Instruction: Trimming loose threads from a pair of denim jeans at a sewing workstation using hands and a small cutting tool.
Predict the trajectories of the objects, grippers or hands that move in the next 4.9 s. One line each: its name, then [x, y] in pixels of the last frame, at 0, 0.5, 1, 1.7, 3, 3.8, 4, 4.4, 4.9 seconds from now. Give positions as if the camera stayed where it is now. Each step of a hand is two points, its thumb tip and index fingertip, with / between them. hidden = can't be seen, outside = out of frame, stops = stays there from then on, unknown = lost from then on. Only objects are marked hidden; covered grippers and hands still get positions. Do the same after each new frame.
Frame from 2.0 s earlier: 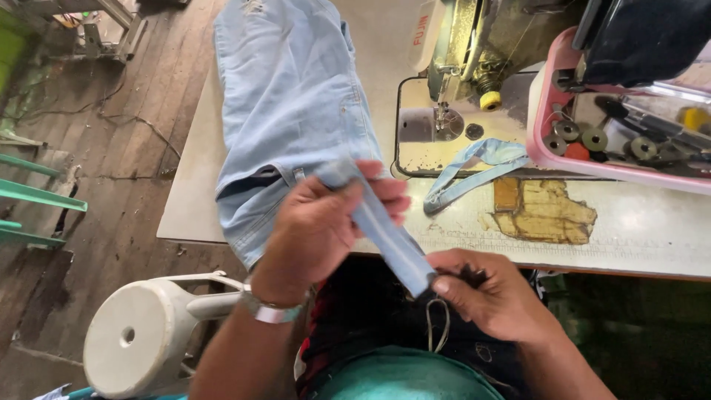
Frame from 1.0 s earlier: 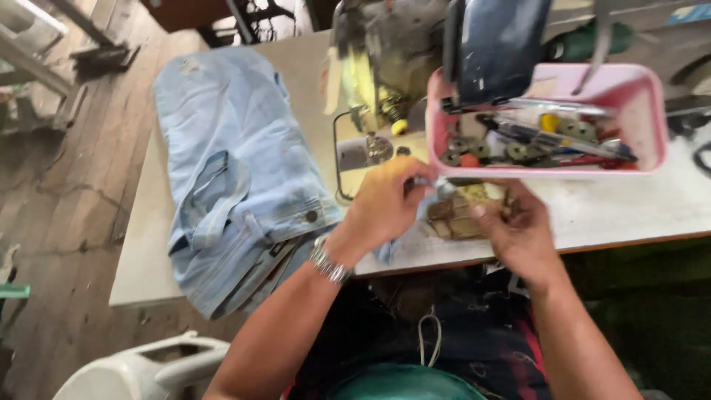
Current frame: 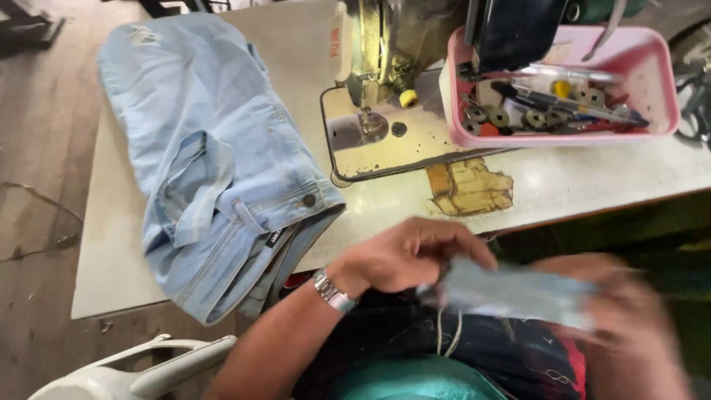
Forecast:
light blue denim hem strip: [517, 296] [488, 341] [589, 324] [493, 320] [522, 329] outside outside [521, 390] [548, 389]
left hand: [431, 269]/[483, 254] [448, 333]/[458, 346] [456, 320]/[469, 325] [465, 299]/[482, 334] [504, 332]/[504, 289] [501, 395]/[487, 321] [490, 389]/[473, 314] [496, 383]/[479, 312] outside/[529, 391]
right hand: [520, 303]/[493, 292] [529, 361]/[535, 360] [596, 321]/[583, 323] [499, 324]/[487, 325] [525, 349]/[531, 335] [563, 382]/[551, 387] [554, 399]/[547, 387] outside [525, 387]/[525, 397]

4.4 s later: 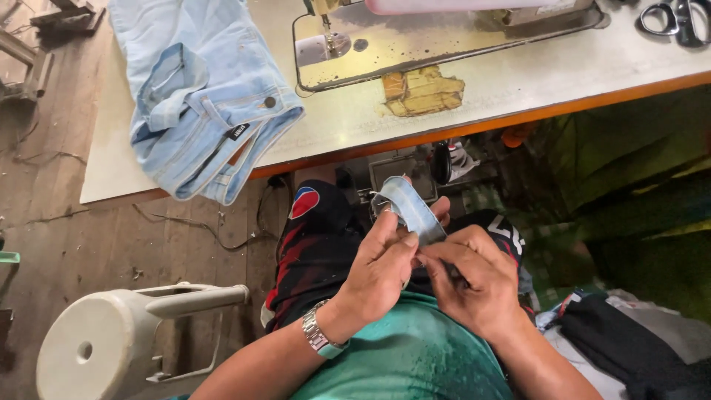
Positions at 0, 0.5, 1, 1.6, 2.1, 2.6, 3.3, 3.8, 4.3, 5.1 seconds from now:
light blue denim hem strip: [411, 209] [439, 221] [445, 258] [452, 239] [445, 243] [456, 250] [448, 251] [452, 255] [446, 259] [434, 220]
small black thread snips: hidden [486, 258] [603, 242] [506, 254] [488, 248] [491, 248] [493, 248] [482, 251] stops
left hand: [415, 237]/[409, 184] [447, 277]/[449, 251] [438, 282]/[462, 222] [448, 263]/[475, 204] [449, 263]/[460, 248] [448, 260]/[457, 242] [410, 236]/[417, 236] [446, 246]/[456, 236] [413, 234]/[420, 238] [433, 220]/[447, 207]
right hand: [427, 254]/[425, 250] [450, 252]/[451, 262] [586, 213]/[564, 236] [469, 250]/[476, 223] [456, 254]/[445, 249] [456, 247]/[452, 255] [458, 244]/[454, 251] [448, 250]/[445, 257] [448, 248]/[448, 258] [453, 239]/[456, 229]

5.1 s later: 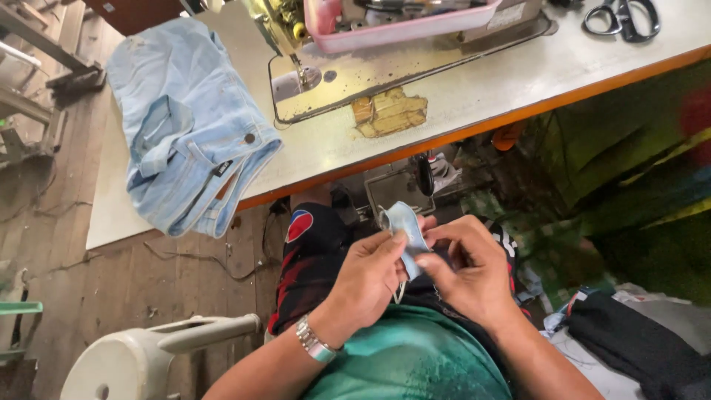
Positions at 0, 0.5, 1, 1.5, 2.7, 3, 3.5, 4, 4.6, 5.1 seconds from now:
light blue denim hem strip: [407, 234] [400, 234] [407, 239] [408, 234] [413, 230] [414, 234] [417, 231] [423, 230] [424, 236] [425, 237]
small black thread snips: [455, 256] [469, 253] [491, 249] [513, 237] [467, 266] [491, 251] [467, 259] [468, 256] [478, 259] [462, 270]
left hand: [405, 234]/[421, 220] [397, 236]/[407, 209] [408, 243]/[404, 204] [408, 241]/[400, 199] [425, 243]/[414, 202] [418, 243]/[415, 208] [435, 241]/[435, 232] [434, 264]/[432, 212] [434, 269]/[427, 208] [420, 270]/[412, 280]
right hand: [424, 251]/[428, 241] [435, 245]/[439, 239] [454, 233]/[456, 240] [472, 220]/[470, 234] [438, 238]/[438, 238] [461, 230]/[459, 236] [443, 240]/[441, 238] [434, 257]/[439, 234] [448, 242]/[445, 242] [428, 265]/[432, 244]

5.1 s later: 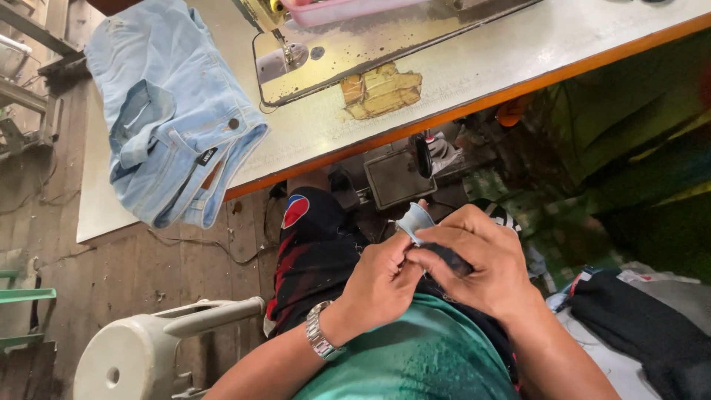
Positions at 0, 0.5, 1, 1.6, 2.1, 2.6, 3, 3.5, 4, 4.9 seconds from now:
light blue denim hem strip: [416, 224] [418, 234] [427, 241] [425, 243] [417, 239] [415, 236] [413, 238] [391, 225] [382, 213] [389, 215]
small black thread snips: [452, 259] [515, 242] [471, 236] [463, 239] [450, 251] [449, 251] [447, 251] [443, 255] [453, 253] [450, 244]
left hand: [411, 258]/[402, 269] [427, 252]/[427, 227] [413, 246]/[415, 235] [393, 230]/[395, 238] [398, 245]/[402, 244] [393, 248]/[402, 247] [386, 244]/[400, 243] [381, 205]/[396, 182] [396, 225]/[379, 170] [409, 243]/[384, 176]
right hand: [417, 254]/[421, 232] [474, 227]/[472, 231] [434, 235]/[435, 250] [427, 234]/[427, 251] [414, 244]/[417, 246] [413, 240]/[416, 244] [411, 238]/[416, 246] [415, 243]/[407, 255] [414, 237]/[414, 225] [416, 231]/[418, 221]

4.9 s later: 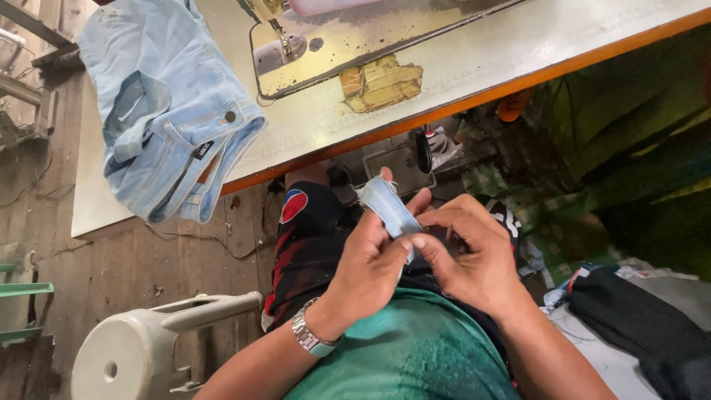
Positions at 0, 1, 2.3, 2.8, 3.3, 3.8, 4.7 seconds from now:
light blue denim hem strip: [391, 211] [394, 214] [402, 223] [401, 221] [396, 222] [381, 218] [403, 228]
small black thread snips: [453, 241] [451, 250] [476, 234] [456, 243] [474, 241] [452, 255] [483, 237]
left hand: [411, 239]/[386, 172] [412, 248]/[414, 223] [411, 246]/[396, 182] [410, 250]/[401, 183] [406, 242]/[386, 182] [380, 213]/[374, 167] [403, 237]/[413, 181]
right hand: [418, 228]/[420, 218] [425, 228]/[424, 228] [448, 225]/[437, 230] [434, 234]/[431, 241] [441, 237]/[432, 231] [414, 254]/[418, 259] [448, 234]/[444, 245]

